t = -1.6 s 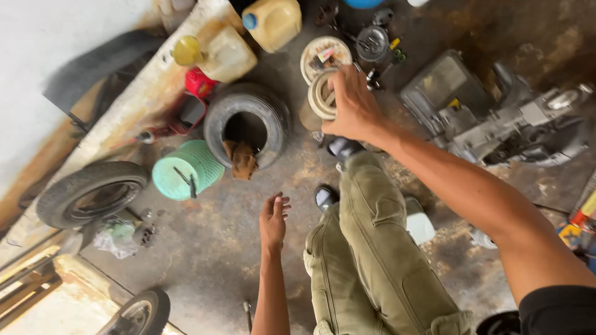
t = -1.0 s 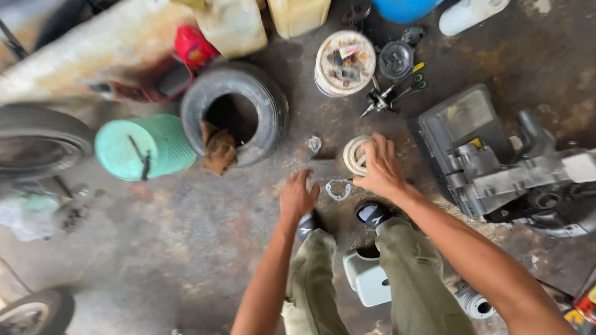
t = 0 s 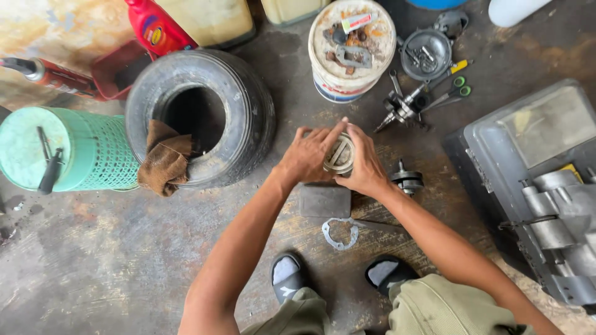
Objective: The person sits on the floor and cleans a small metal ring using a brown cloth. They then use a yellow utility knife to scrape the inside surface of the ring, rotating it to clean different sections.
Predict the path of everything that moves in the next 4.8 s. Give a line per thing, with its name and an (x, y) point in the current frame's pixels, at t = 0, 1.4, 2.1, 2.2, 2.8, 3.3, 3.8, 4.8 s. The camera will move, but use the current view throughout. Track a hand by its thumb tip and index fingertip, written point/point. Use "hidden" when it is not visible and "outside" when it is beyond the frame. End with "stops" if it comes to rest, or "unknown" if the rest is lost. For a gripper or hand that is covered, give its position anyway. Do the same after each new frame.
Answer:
round cream jar lid: (340, 152) (278, 174) (275, 181) stops
metal snap ring: hidden hidden (347, 152) (346, 152) (350, 154) (354, 153) (348, 153) (268, 145)
brown cloth: (166, 159) (166, 159) (166, 159) (166, 159) (166, 159) (166, 159) (166, 159) (164, 146)
left hand: (330, 177)/(341, 119) (290, 190)/(272, 159) (309, 163)/(305, 155) (322, 164)/(320, 157) (335, 161)/(332, 163) (347, 176)/(342, 165) (319, 165)/(321, 172) (164, 165)/(159, 162)
right hand: (334, 171)/(347, 126) (346, 151)/(351, 150) (359, 151)/(359, 148) (358, 148)/(357, 146) (357, 143)/(355, 141) (366, 137)/(362, 141) (360, 138)/(356, 141) (284, 140)/(283, 137)

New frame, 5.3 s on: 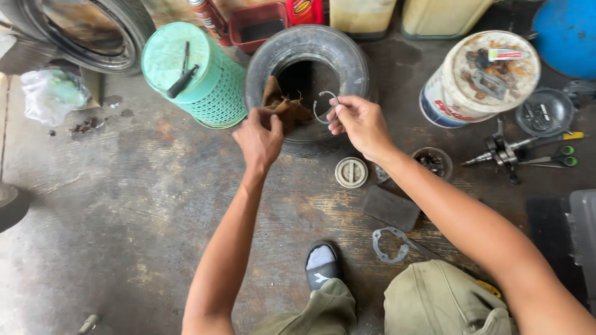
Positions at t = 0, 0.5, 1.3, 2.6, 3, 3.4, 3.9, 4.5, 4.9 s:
metal snap ring: (327, 107) (298, 111) (307, 124) (308, 125) (310, 129) (309, 124) (311, 126) (313, 129) (304, 120)
brown cloth: (282, 107) (285, 113) (295, 116) (298, 118) (300, 118) (303, 118) (306, 115) stops
left hand: (276, 117)/(271, 115) (282, 118)/(285, 113) (297, 119)/(298, 118) (296, 120)/(301, 128) (304, 129)/(308, 136) (306, 125)/(306, 131) (305, 131)/(307, 140) (305, 135)/(307, 140) (309, 134)/(313, 142)
right hand: (338, 106)/(332, 102) (309, 107)/(304, 110) (322, 112)/(314, 113) (320, 113)/(313, 117) (324, 115)/(316, 118) (325, 113)/(316, 117) (320, 113)/(309, 116) (323, 119)/(318, 122) (316, 116)/(313, 118)

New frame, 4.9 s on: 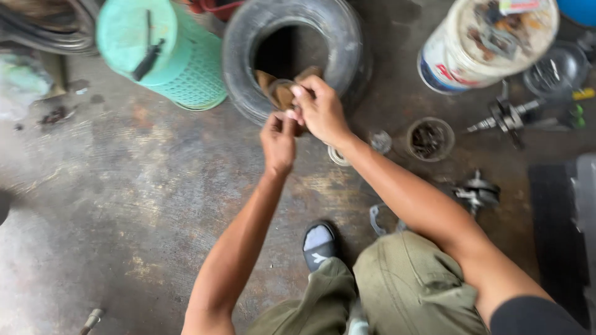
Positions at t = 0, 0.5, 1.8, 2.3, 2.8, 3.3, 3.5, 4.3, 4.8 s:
metal snap ring: (284, 95) (295, 78) (313, 88) (330, 89) (347, 100) (337, 96) (336, 95) (222, 110) (229, 107)
brown cloth: (287, 94) (294, 88) (274, 95) (274, 95) (274, 95) (274, 95) (274, 95) (274, 97) (273, 89)
left hand: (291, 111)/(296, 119) (298, 98)/(298, 102) (309, 104)/(308, 105) (319, 103)/(320, 119) (337, 116)/(334, 131) (327, 117)/(326, 132) (325, 117)/(326, 130) (214, 98)/(218, 89) (222, 99)/(229, 92)
right hand: (297, 88)/(294, 91) (306, 89)/(301, 88) (330, 93)/(322, 95) (369, 90)/(367, 97) (363, 126)/(357, 125) (358, 128)/(361, 116) (367, 112)/(362, 124) (313, 78)/(299, 67) (292, 65)/(290, 60)

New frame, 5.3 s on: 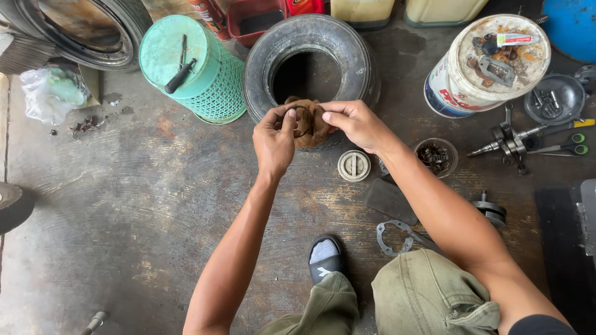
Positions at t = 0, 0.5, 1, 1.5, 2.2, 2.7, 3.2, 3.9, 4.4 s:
metal snap ring: (294, 121) (297, 123) hidden hidden hidden (305, 136) (300, 129) (301, 119) (348, 126)
left hand: (291, 113)/(295, 105) (292, 115)/(296, 111) (296, 115)/(303, 119) (312, 114)/(305, 123) (301, 107)/(303, 119) (303, 114)/(305, 125) (290, 106)/(301, 116) (284, 101)/(296, 108) (297, 106)/(340, 108)
right hand: (324, 117)/(312, 105) (330, 124)/(321, 115) (308, 124)/(303, 125) (319, 124)/(318, 130) (317, 122)/(315, 126) (323, 108)/(324, 113) (334, 107)/(326, 105) (322, 131)/(319, 115) (371, 127)/(368, 125)

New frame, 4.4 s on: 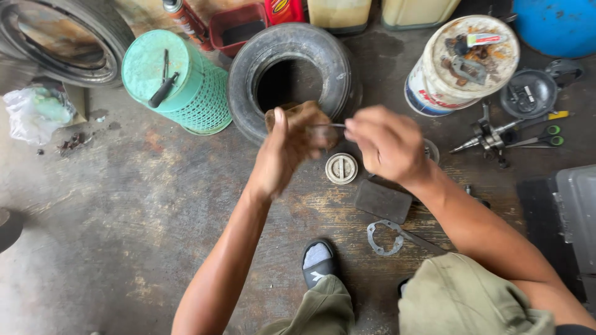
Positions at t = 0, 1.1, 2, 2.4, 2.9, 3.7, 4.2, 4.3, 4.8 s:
metal snap ring: (327, 127) (505, 166) (512, 168) (507, 160) (476, 155) (466, 173) (544, 126) (543, 118) (535, 116)
yellow utility knife: (548, 117) (548, 117) (548, 117) (548, 117) (548, 117) (548, 117) (548, 117) (548, 117) (574, 111)
left hand: (276, 109)/(319, 110) (481, 182)/(493, 151) (475, 182)/(482, 172) (443, 141)/(462, 160) (489, 196)/(493, 117) (477, 162)/(481, 144) (566, 108)/(552, 98) (560, 100)/(551, 94) (550, 100)/(548, 98)
right hand: (349, 127)/(346, 125) (555, 182)/(533, 186) (561, 187)/(540, 191) (550, 176)/(530, 183) (501, 166)/(491, 173) (543, 206)/(532, 197) (534, 119)/(537, 120) (525, 125)/(529, 126) (533, 126)/(555, 129)

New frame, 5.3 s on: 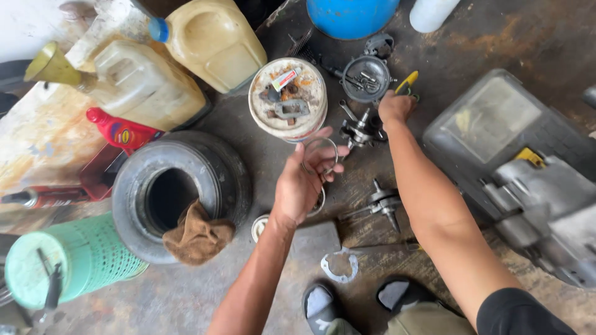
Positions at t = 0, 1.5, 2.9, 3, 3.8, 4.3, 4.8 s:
metal snap ring: (320, 156) outside outside outside outside outside outside
yellow utility knife: (405, 86) outside outside outside outside outside outside
left hand: (297, 142)/(327, 127) outside outside outside outside outside outside
right hand: (393, 92)/(406, 97) outside outside outside outside outside outside

